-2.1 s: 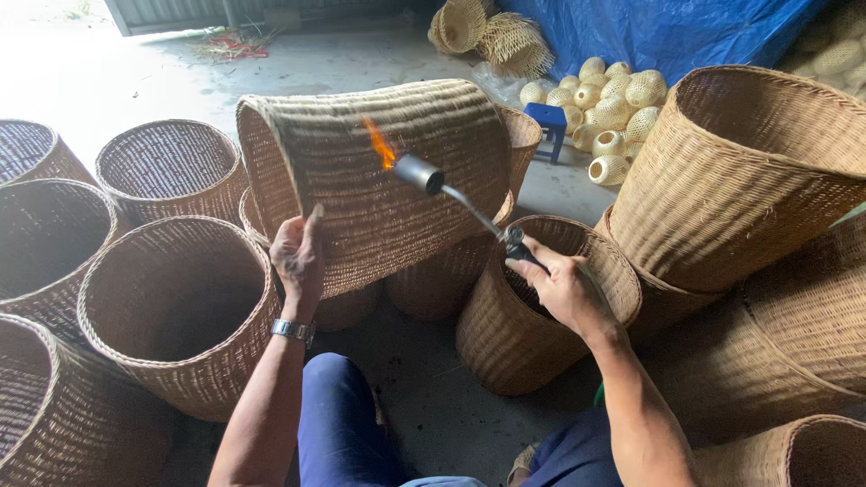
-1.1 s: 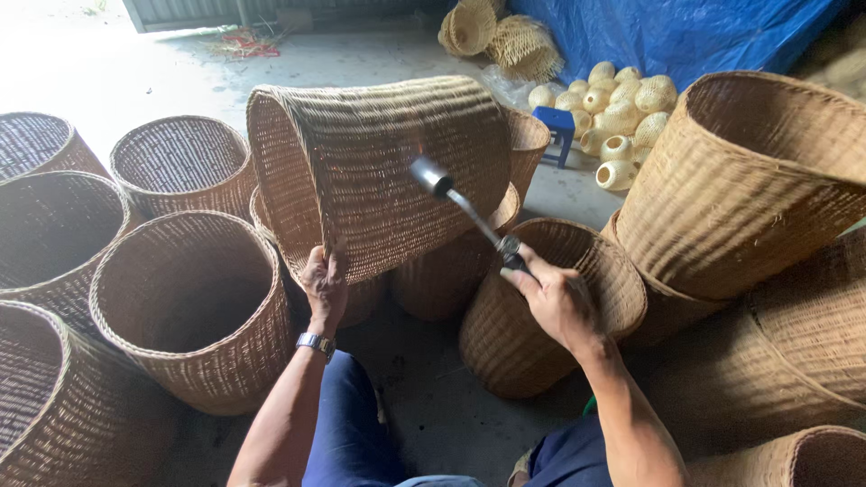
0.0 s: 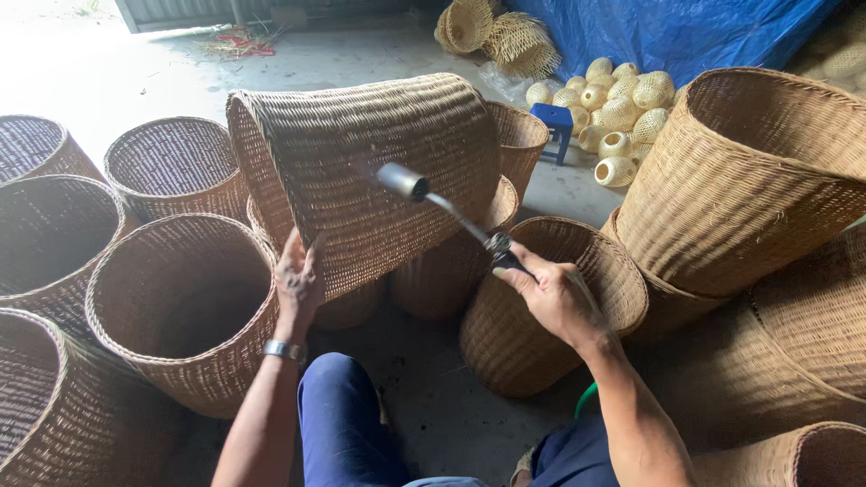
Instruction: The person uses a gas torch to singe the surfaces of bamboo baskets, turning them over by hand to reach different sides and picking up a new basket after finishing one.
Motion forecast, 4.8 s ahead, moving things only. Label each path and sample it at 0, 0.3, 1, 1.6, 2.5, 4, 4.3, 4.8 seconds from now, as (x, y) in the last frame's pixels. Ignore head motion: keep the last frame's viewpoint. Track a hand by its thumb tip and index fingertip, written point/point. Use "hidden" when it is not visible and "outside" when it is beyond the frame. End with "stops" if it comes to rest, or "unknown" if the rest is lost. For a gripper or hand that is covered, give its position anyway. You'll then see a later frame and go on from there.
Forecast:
woven bamboo basket: (365, 176) (365, 176) (352, 156) (379, 167) (364, 165) (345, 167) (346, 160) (335, 185)
gas torch with green hose: (457, 216) (487, 215) (479, 216) (561, 208) (418, 242) (482, 203) (498, 201) (507, 224)
left hand: (316, 240)/(313, 225) (308, 244)/(313, 268) (322, 225)/(320, 211) (282, 147)/(290, 147) (341, 270)/(317, 245) (254, 206)/(263, 231) (266, 210)/(275, 223) (191, 128)/(211, 160)
right hand: (505, 274)/(505, 242) (524, 269)/(531, 246) (514, 281)/(520, 252) (574, 276)/(572, 274) (470, 294)/(477, 259) (521, 248)/(530, 228) (519, 253)/(524, 243) (548, 274)/(551, 251)

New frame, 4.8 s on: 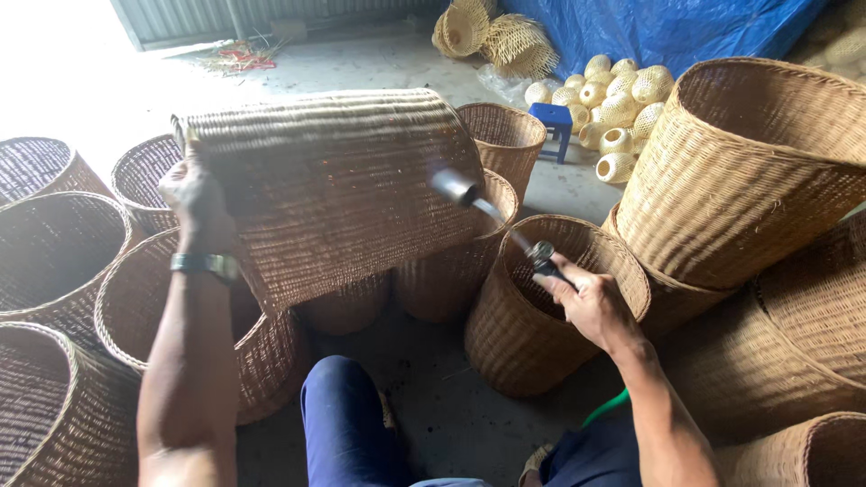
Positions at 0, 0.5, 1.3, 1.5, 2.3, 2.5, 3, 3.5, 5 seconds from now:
woven bamboo basket: (333, 192) (348, 185) (318, 190) (298, 197) (267, 215) (259, 218) (248, 221) (234, 210) (218, 213)
gas torch with green hose: (503, 226) (400, 225) (529, 238) (531, 213) (497, 170) (490, 174) (473, 184) (457, 181) (470, 232)
left hand: (190, 142)/(211, 172) (234, 185)/(237, 189) (181, 171)/(195, 209) (149, 170)/(164, 210) (104, 200)/(127, 225) (101, 210)/(123, 230) (75, 244)/(100, 252) (59, 258)/(83, 258) (59, 282)/(86, 274)
right hand: (546, 276)/(549, 252) (447, 269)/(451, 236) (566, 287)/(563, 272) (582, 258)/(580, 242) (547, 208)/(537, 202) (530, 206)/(528, 194) (507, 211)/(504, 202) (485, 204)/(484, 208) (517, 264)/(506, 264)

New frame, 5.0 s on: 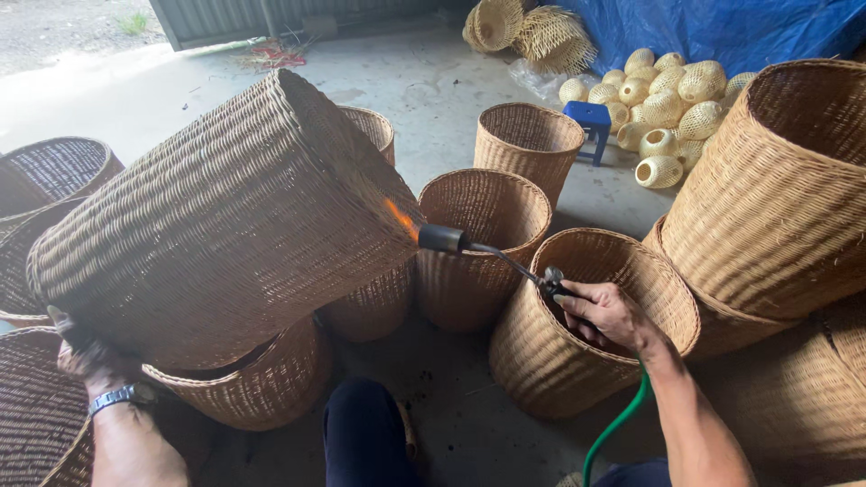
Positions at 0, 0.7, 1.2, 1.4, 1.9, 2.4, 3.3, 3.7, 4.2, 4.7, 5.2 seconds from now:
gas torch with green hose: (506, 258) (455, 179) (441, 159) (441, 148) (471, 184) (507, 240) (500, 226) (525, 268) (502, 230) (489, 201) (458, 159)
left hand: (52, 310)/(86, 296) (64, 322)/(97, 311) (61, 325)/(93, 316) (58, 324)/(90, 316) (58, 318)/(90, 312) (58, 315)/(92, 312) (57, 317)/(89, 318) (58, 313)/(91, 315) (54, 311)/(87, 315) (56, 312)/(88, 318) (51, 315)/(86, 323)
right hand: (562, 300)/(547, 297) (494, 208)/(489, 205) (478, 188)/(476, 197) (484, 183)/(474, 177) (533, 222)/(531, 242) (578, 279)/(572, 291) (547, 255)/(534, 246) (580, 295)/(566, 288) (543, 255)/(539, 260) (531, 228)/(525, 236) (499, 194)/(494, 196)

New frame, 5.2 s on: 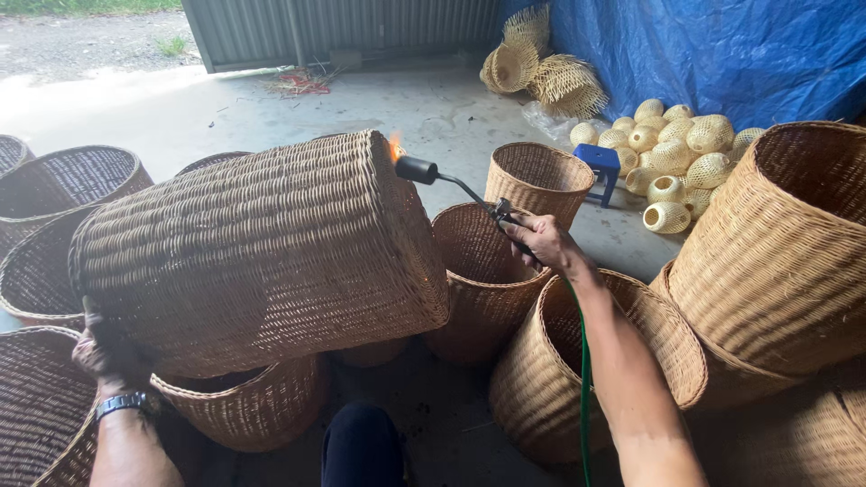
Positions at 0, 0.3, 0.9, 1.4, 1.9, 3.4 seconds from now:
gas torch with green hose: (472, 193) (495, 205) (480, 190) (510, 269) (504, 266) (502, 242)
right hand: (510, 229)/(505, 230) (552, 246)/(537, 244) (519, 227)/(509, 220) (548, 296)/(547, 301) (549, 304)/(540, 297) (532, 270)/(531, 274)

